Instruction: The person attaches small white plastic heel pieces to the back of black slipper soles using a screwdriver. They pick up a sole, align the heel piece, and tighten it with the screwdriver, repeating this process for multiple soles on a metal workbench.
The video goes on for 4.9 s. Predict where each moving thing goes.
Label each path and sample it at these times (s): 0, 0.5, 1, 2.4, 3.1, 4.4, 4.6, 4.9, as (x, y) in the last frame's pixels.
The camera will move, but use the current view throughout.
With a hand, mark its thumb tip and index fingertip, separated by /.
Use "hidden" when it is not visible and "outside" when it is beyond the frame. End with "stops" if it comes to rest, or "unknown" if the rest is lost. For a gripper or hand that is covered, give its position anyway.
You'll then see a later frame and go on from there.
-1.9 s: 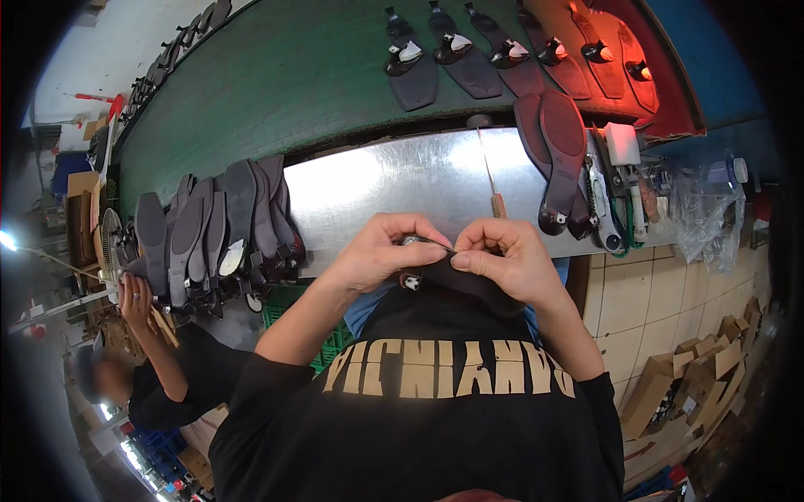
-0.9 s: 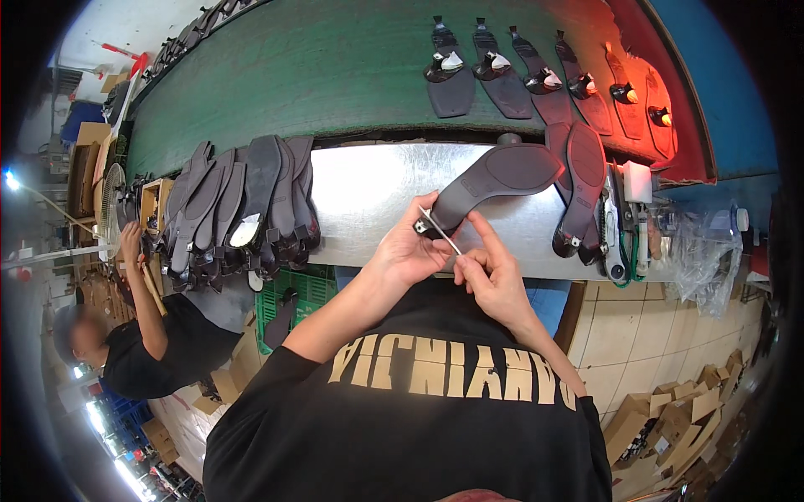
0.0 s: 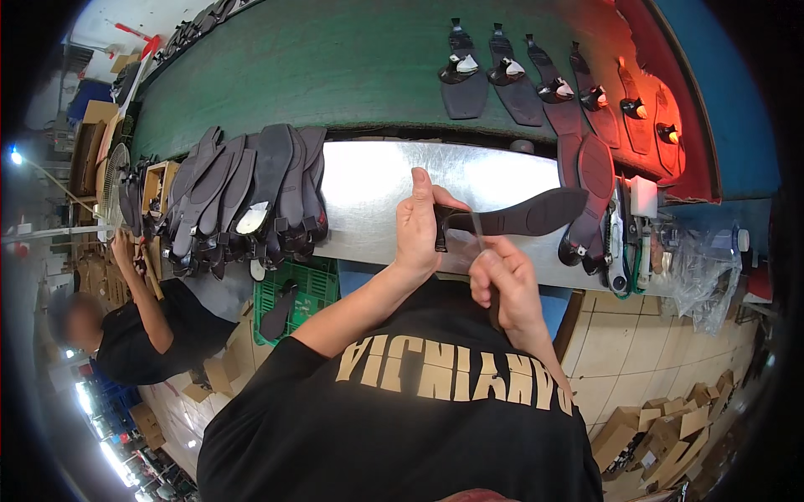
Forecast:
wooden-handled screwdriver: (484, 254) (461, 247) (474, 235) (612, 241) (527, 181) (529, 209) stops
black sole with attached heel: (515, 218) (506, 216) (482, 143) (605, 193) stops
black slipper sole: (464, 87) (464, 87) (464, 87) (464, 87) (464, 52) (512, 256) stops
black and white heel piece: (460, 69) (460, 69) (460, 69) (460, 69) (454, 64) (460, 227) stops
left hand: (407, 171)/(457, 210) (380, 170)/(447, 209) (413, 160)/(448, 188) (439, 84)/(430, 71) (454, 77)/(448, 63) (453, 229)/(465, 200) (455, 234)/(467, 205) (456, 239)/(469, 209)
right hand: (490, 251)/(478, 227) (472, 261)/(472, 258) (484, 254)/(486, 255) (614, 256)/(615, 233) (526, 204)/(531, 182) (500, 275)/(514, 233) (499, 272)/(510, 237) (498, 271)/(507, 237)

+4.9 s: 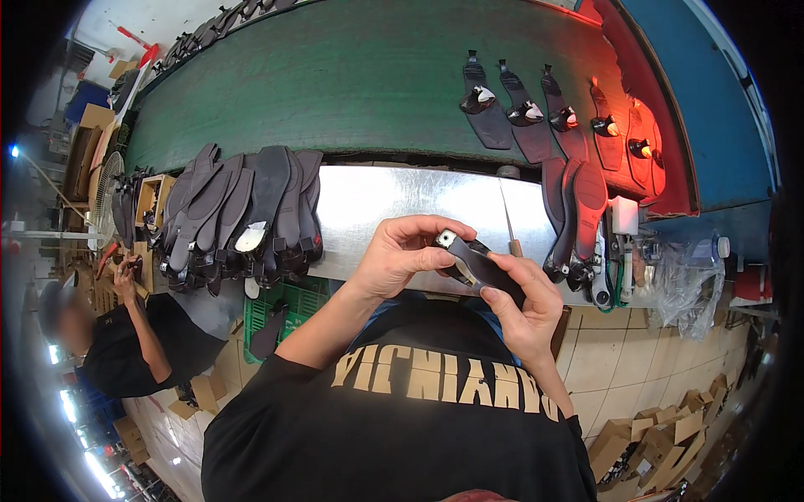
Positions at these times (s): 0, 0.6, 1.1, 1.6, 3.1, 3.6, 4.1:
black slipper sole: (495, 274) (499, 277) (509, 284) (539, 291) (509, 285) (510, 275) (512, 287)
black and white heel piece: (452, 252) (454, 254) (462, 267) (469, 276) (467, 259) (462, 257) (456, 273)
left hand: (448, 259)/(459, 232) (449, 269)/(460, 235) (443, 276)/(465, 251) (436, 280)/(471, 267) (453, 267)/(478, 243) (452, 243)/(476, 228) (453, 258)/(472, 254)
right hand: (487, 289)/(495, 257) (490, 288)/(497, 255) (488, 294)/(491, 260) (484, 297)/(488, 266) (470, 297)/(480, 281) (478, 294)/(482, 277) (481, 280)/(493, 278)

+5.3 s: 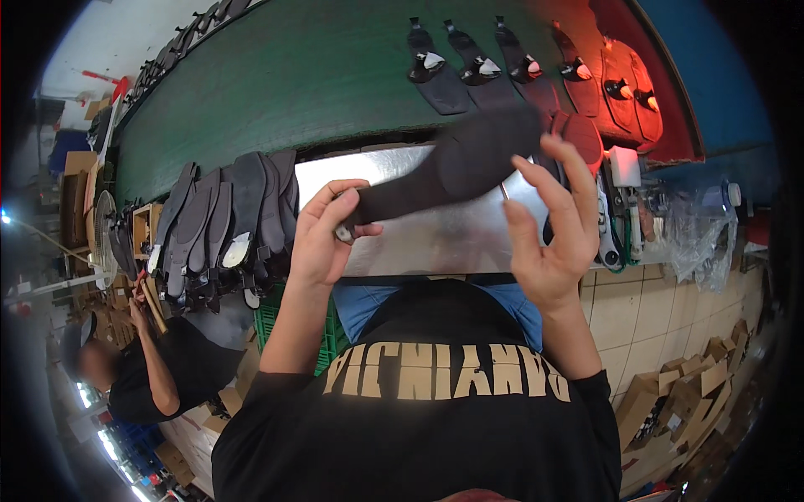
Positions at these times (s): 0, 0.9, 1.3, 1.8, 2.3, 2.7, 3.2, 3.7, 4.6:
wooden-handled screwdriver: (506, 197) (443, 243) (456, 245) (466, 245) (432, 258) (442, 228) (437, 246) (475, 203) (507, 181)
black slipper sole: (446, 173) (467, 174) (469, 188) (486, 196) (489, 190) (388, 157) (415, 158) (457, 118) (589, 167)
black slipper sole: (437, 82) (437, 82) (437, 82) (437, 82) (437, 82) (437, 82) (437, 82) (437, 82) (413, 55)
black and white heel piece: (348, 223) (416, 231) (414, 226) (411, 235) (403, 232) (424, 236) (423, 236) (480, 213) (603, 231)
left hand: (355, 197)/(369, 188) (416, 196)/(428, 204) (392, 186)/(423, 204) (372, 179)/(416, 216) (357, 175)/(400, 212) (382, 172)/(417, 198) (378, 167)/(430, 196) (441, 138)/(497, 150) (433, 78)/(417, 68)
right hand: (500, 203)/(514, 168) (456, 255)/(452, 214) (463, 253)/(454, 225) (462, 250)/(450, 242) (446, 280)/(441, 272) (462, 246)/(460, 238) (454, 262)/(456, 262) (473, 224)/(482, 203) (528, 211)/(520, 188)

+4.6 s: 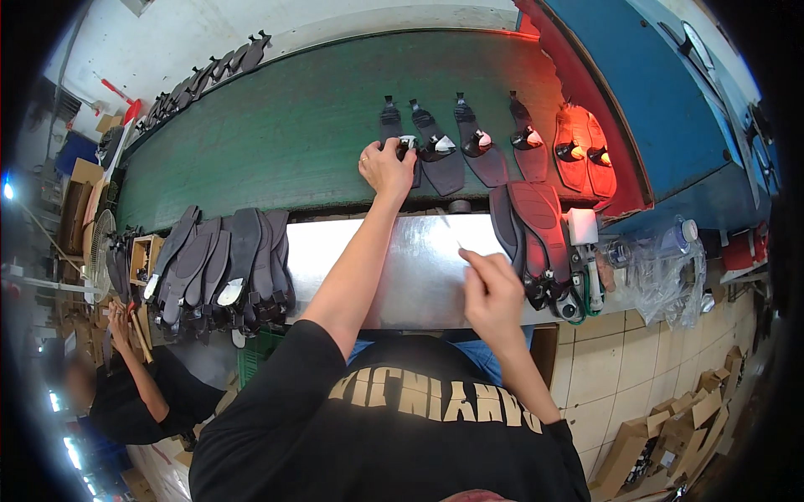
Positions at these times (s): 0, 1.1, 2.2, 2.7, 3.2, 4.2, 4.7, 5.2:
wooden-handled screwdriver: (460, 247) (443, 257) stops
black slipper sole: (393, 132) (443, 286) (436, 303) (437, 310) (445, 315) (441, 312) (439, 307) (447, 309)
black and white heel piece: (403, 146) (392, 278) (386, 287) (394, 296) (407, 304) (406, 290) (409, 280) (399, 299)
left hand: (409, 153)/(396, 143) (394, 281)/(399, 253) (393, 297)/(398, 266) (392, 307)/(402, 278) (393, 307)/(415, 287) (403, 296)/(421, 274) (402, 289)/(421, 263) (403, 285)/(424, 278)
right hand: (482, 272)/(474, 253) (441, 310)/(463, 293) (437, 317)/(437, 285) (437, 317)/(432, 288) (437, 317)/(432, 288) (426, 324)/(428, 307) (426, 317)/(429, 305) (439, 303)/(446, 299)

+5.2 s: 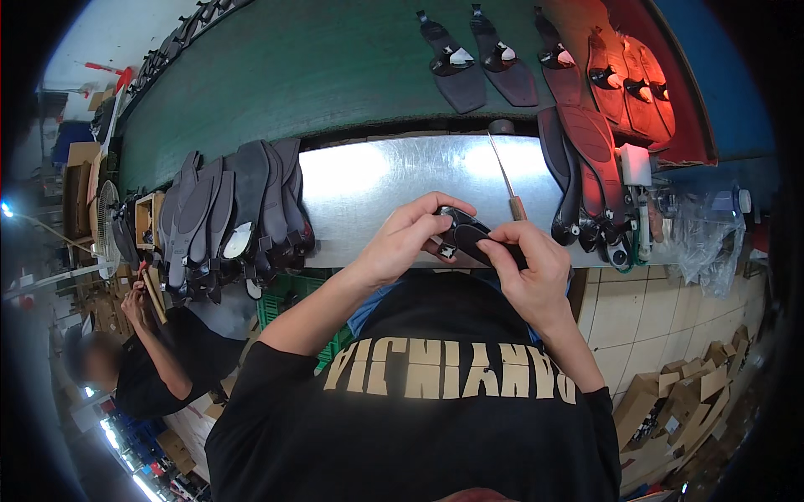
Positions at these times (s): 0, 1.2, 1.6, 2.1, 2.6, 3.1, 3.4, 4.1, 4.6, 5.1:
wooden-handled screwdriver: (510, 188) (510, 188) (478, 244) (456, 225) (441, 240) (436, 239) (421, 267) (432, 242) (414, 285) (622, 173)
black slipper sole: (500, 250) (439, 154) (454, 165) (477, 176) (481, 192) (487, 204) (484, 187) (437, 126) (439, 126) (589, 123)
black and white heel piece: (448, 238) (357, 209) (402, 217) (421, 227) (410, 223) (396, 229) (395, 217) (415, 228) (421, 216) (604, 203)
left hand: (445, 218)/(469, 210) (359, 188)/(372, 180) (397, 192)/(413, 192) (419, 195)/(424, 203) (366, 184)/(427, 201) (330, 190)/(414, 208) (342, 170)/(405, 191) (372, 163)/(416, 187) (372, 169)/(423, 181) (480, 110)/(501, 110)
right hand: (490, 242)/(499, 237) (518, 191)/(526, 161) (489, 231)/(484, 194) (463, 237)/(455, 213) (449, 248)/(442, 226) (454, 251)/(448, 243) (445, 269)/(439, 263) (445, 254)/(450, 256) (439, 283)/(442, 279) (598, 190)/(605, 187)

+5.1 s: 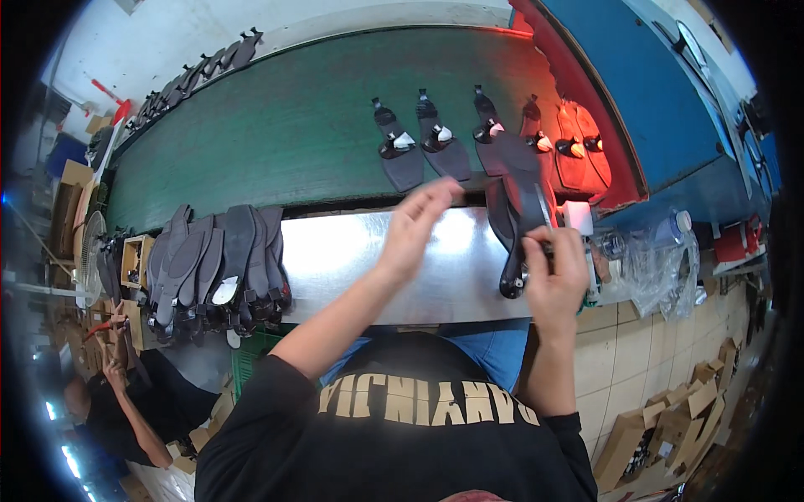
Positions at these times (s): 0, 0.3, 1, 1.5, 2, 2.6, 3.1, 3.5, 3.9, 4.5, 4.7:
wooden-handled screwdriver: (549, 226) (577, 242) (450, 243) (445, 261) stops
black slipper sole: (523, 188) (551, 220) stops
black slipper sole: (400, 159) (400, 159) (399, 178) (488, 291) (445, 299) (442, 304) (442, 305) (442, 306) (440, 309) (460, 319) (462, 320)
black and white heel piece: (538, 254) (567, 267) (563, 273) stops
black and white heel piece: (396, 144) (391, 142) (392, 162) (405, 273) (396, 286) (396, 287) (396, 288) (395, 291) (397, 296) (403, 308) (406, 310)
left hand: (430, 188)/(449, 186) (389, 149)/(375, 138) (386, 170)/(383, 153) (397, 280)/(401, 257) (393, 291)/(396, 263) (396, 296)/(400, 267) (396, 297)/(401, 268) (396, 303)/(401, 271) (393, 309)/(398, 276) (386, 314)/(406, 297) (385, 315)/(407, 296)
right hand: (530, 244)/(536, 240) (576, 260)/(581, 242) (453, 254)/(456, 235) (481, 295)/(496, 268) (442, 320)/(446, 281) (441, 322)/(442, 291) (443, 323)/(441, 291) (445, 321)/(438, 291) (444, 322)/(434, 290) (436, 326)/(426, 297) (434, 325)/(425, 295)

